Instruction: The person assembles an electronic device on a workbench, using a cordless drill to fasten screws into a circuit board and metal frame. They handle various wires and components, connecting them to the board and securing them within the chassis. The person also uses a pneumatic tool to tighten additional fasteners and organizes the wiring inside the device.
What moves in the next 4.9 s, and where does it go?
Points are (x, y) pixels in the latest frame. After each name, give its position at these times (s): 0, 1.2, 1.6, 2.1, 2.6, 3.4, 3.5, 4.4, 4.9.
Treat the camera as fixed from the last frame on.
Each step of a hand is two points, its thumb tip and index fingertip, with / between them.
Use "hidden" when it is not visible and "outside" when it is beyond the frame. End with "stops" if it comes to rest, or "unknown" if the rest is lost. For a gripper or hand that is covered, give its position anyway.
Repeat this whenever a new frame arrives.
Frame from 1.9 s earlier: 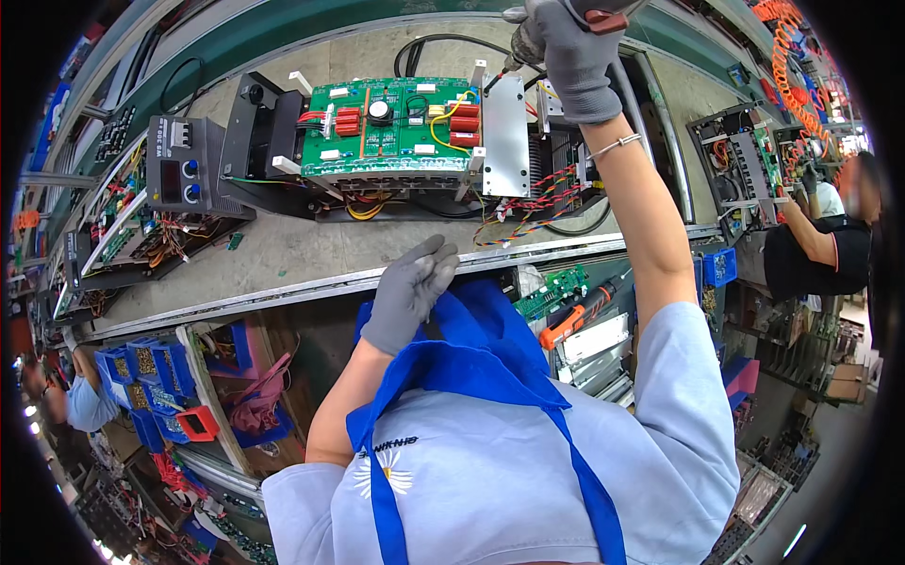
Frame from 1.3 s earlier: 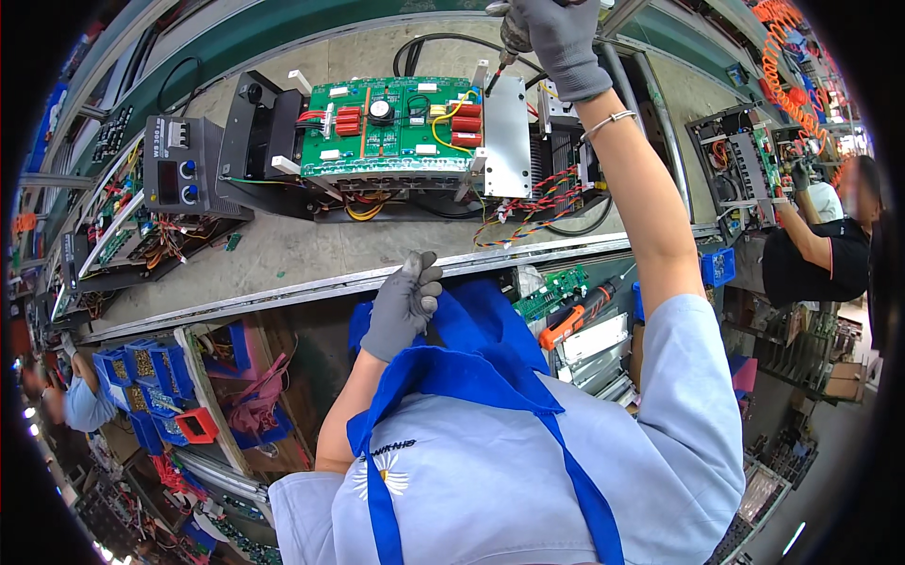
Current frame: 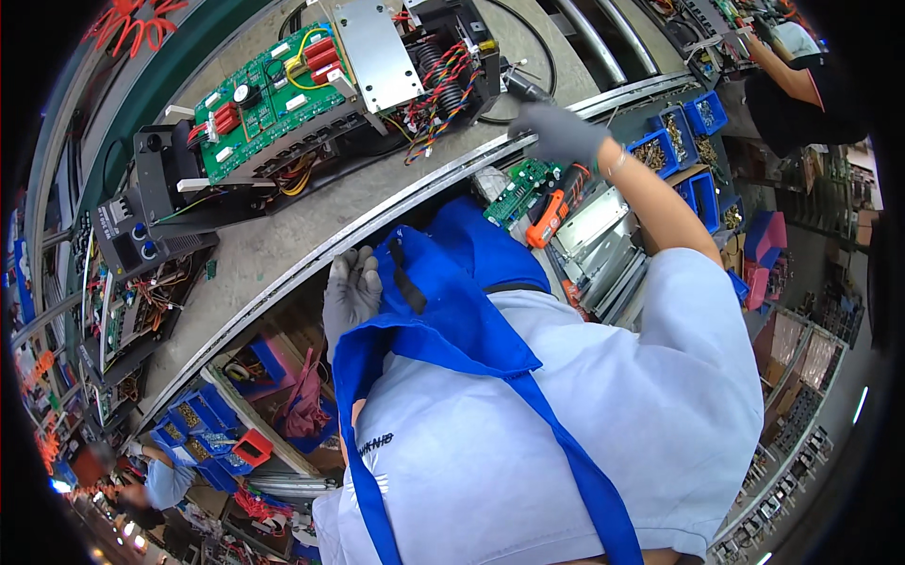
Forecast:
small green circuit board: (519, 194) (382, 40) (375, 47) (376, 49) (376, 48) (377, 49) (373, 54) hidden hidden
left hand: (333, 264)/(352, 255) (334, 272)/(346, 261) (334, 256)/(347, 245) (336, 259)/(351, 249) (339, 257)/(353, 246) (343, 255)/(359, 242) (348, 258)/(360, 241) (233, 423)/(237, 416) (174, 424)/(166, 424)
right hand: (531, 152)/(519, 137) (409, 22)/(391, 25) (398, 33)/(385, 34) (392, 35)/(384, 37) (399, 31)/(386, 38) (401, 29)/(387, 36) (415, 27)/(380, 36) (241, 301)/(233, 301) (205, 376)/(200, 375)

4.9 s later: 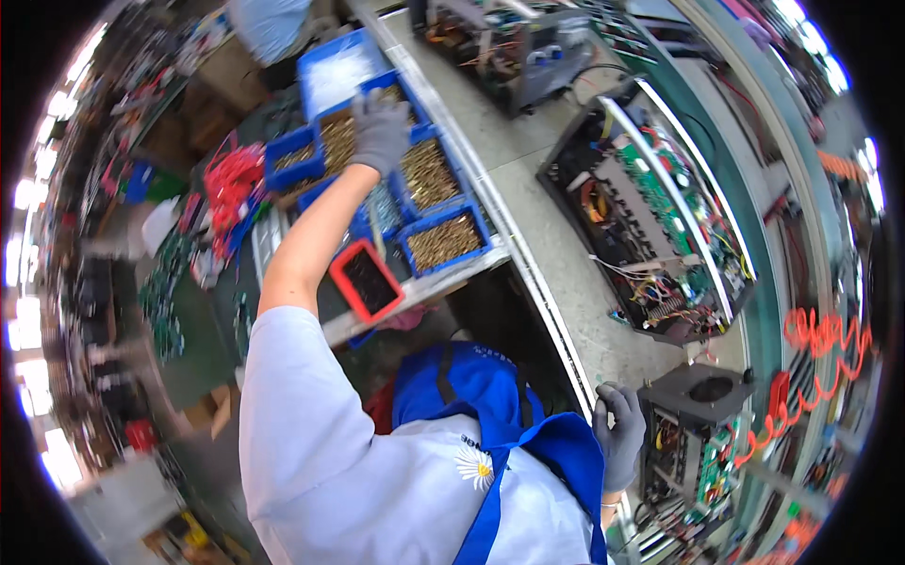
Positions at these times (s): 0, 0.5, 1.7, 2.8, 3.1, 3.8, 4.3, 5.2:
orange and black electric drill: (596, 546) (596, 546) (601, 535) outside outside outside outside (736, 557)
left hand: (402, 126)/(404, 107) (380, 110)/(390, 99) (629, 441)/(635, 440) (675, 518)/(669, 525) (678, 512)/(674, 517) (655, 502)/(658, 497) (660, 502)/(661, 499) (681, 499)/(679, 502)
right hand: (604, 400)/(603, 390) (575, 400)/(577, 391) (592, 535)/(608, 522) outside outside outside outside (750, 560)/(766, 540)

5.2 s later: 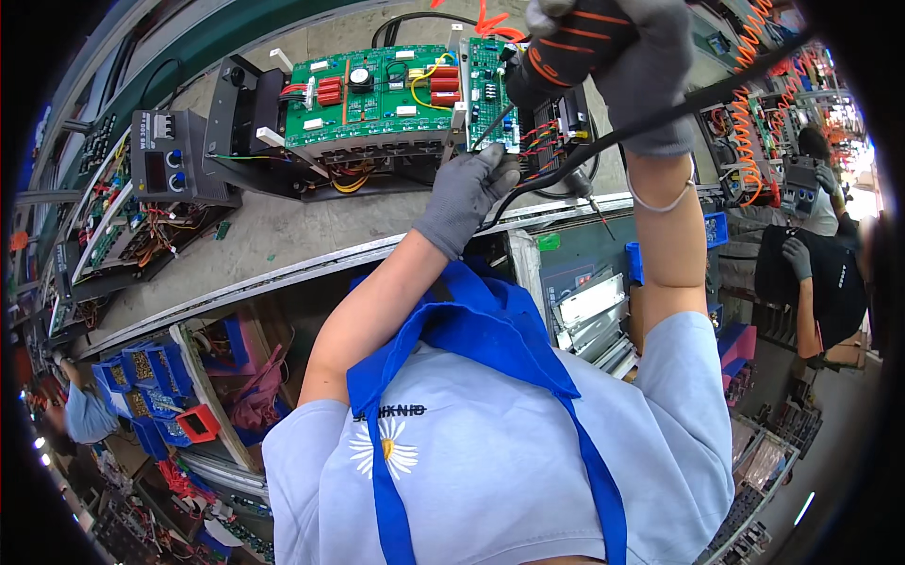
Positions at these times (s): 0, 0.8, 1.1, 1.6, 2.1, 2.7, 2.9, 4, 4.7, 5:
orange and black electric drill: (580, 35) (741, 300) (738, 291) (750, 257) (769, 121) outside outside outside (729, 242) (725, 248)
left hand: (489, 148)/(500, 151) (450, 185)/(472, 180) (450, 176)/(472, 179) (468, 134)/(493, 155) (475, 34)/(468, 36) (460, 50)/(462, 49) (459, 51)/(461, 50) (384, 41)/(406, 35) (398, 160)/(420, 154) (398, 151)/(419, 155)
right hand: outside (774, 365)/(816, 287) (775, 353)/(810, 268) (797, 312)/(816, 247) (831, 185)/(831, 124) outside outside unknown

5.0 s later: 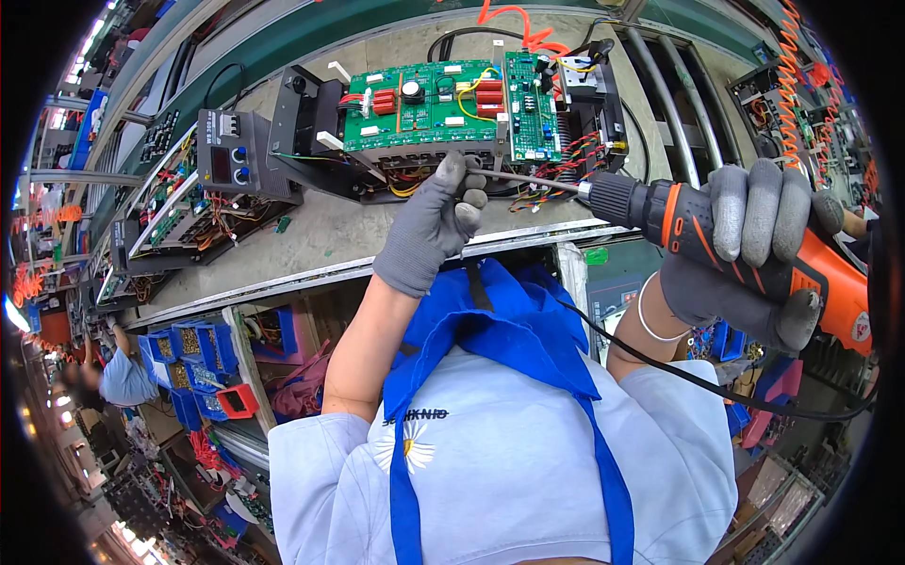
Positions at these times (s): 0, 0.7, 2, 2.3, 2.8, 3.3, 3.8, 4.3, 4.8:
orange and black electric drill: (738, 244) outside outside (731, 50) (758, 293) (781, 231) (751, 146) (678, 74) (793, 221)
left hand: (446, 158)/(466, 162) (456, 188)/(475, 169) (421, 205)/(439, 197) (448, 186)/(465, 170) (475, 182)/(496, 186) (526, 176)/(536, 179) (562, 198)/(568, 204) (569, 208)/(573, 216) (561, 220)/(561, 213)

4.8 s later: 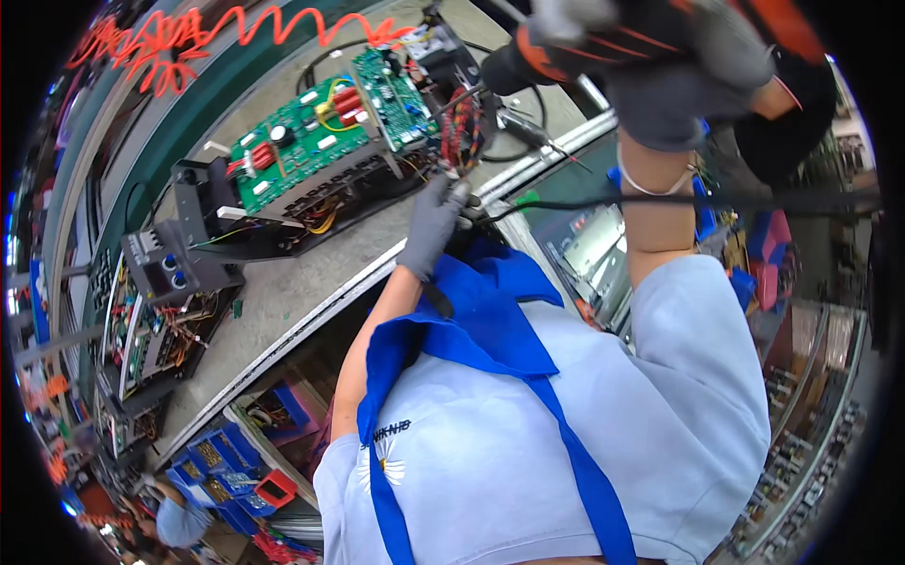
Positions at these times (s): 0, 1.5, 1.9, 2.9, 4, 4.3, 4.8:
orange and black electric drill: (636, 35) (569, 222) (555, 227) stops
left hand: (469, 185)/(469, 179) (377, 273)/(376, 265) (373, 287)/(372, 277) (334, 373)/(334, 365) (405, 482)/(412, 484) (395, 472)/(403, 474) (377, 451)/(385, 455)
right hand: (665, 23)/outside (576, 222)/(558, 208) (481, 214)/(466, 195) (356, 285)/(337, 247) (225, 141)/(201, 143) (205, 159)/(208, 143) (163, 174)/(149, 157)

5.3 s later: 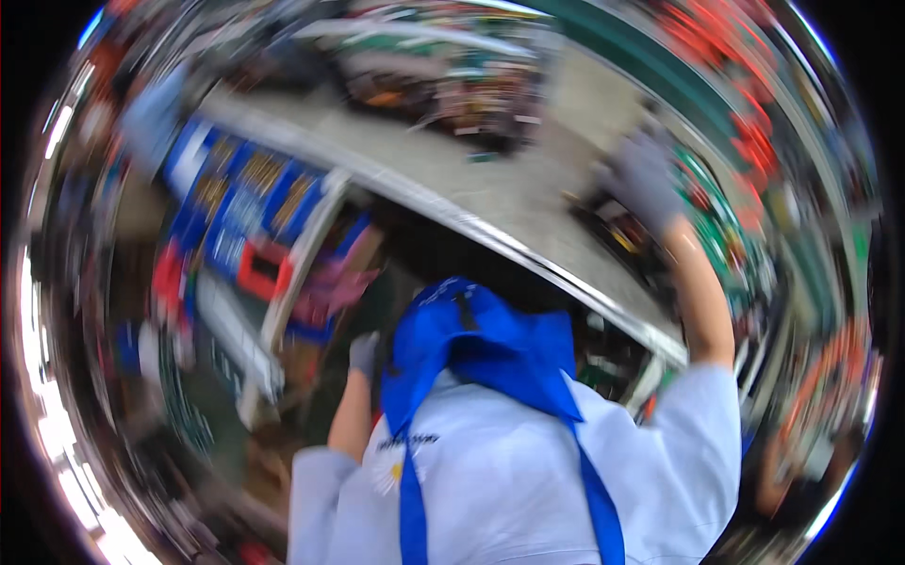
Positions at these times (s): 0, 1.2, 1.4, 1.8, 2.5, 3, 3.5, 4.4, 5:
long silver metal rail: hidden (249, 311) (253, 307) (244, 304) (298, 280) (599, 278) (622, 281) (720, 252) (719, 249)
long silver metal rail: hidden hidden hidden (245, 302) (296, 285) (603, 285) (628, 292) (704, 311) (704, 311)
thin green ground wire: (638, 176) (638, 176) (638, 176) (638, 176) (638, 176) (638, 176) (638, 176) (600, 178) (564, 175)
left hand: (378, 336)/(381, 342) (294, 355)/(294, 351) (296, 341)/(301, 336) (281, 320)/(295, 322) (395, 316)/(396, 305) (505, 311)/(505, 301) (557, 313)/(555, 300) (609, 181)/(608, 180) (535, 206)/(532, 202)
right hand: (598, 166)/(618, 168) (432, 275)/(433, 267) (421, 283)/(424, 273) (424, 285)/(429, 276) (319, 300)/(309, 274) (608, 296)/(609, 285) (626, 292)/(627, 284) (726, 276)/(729, 259) (721, 259)/(721, 247)

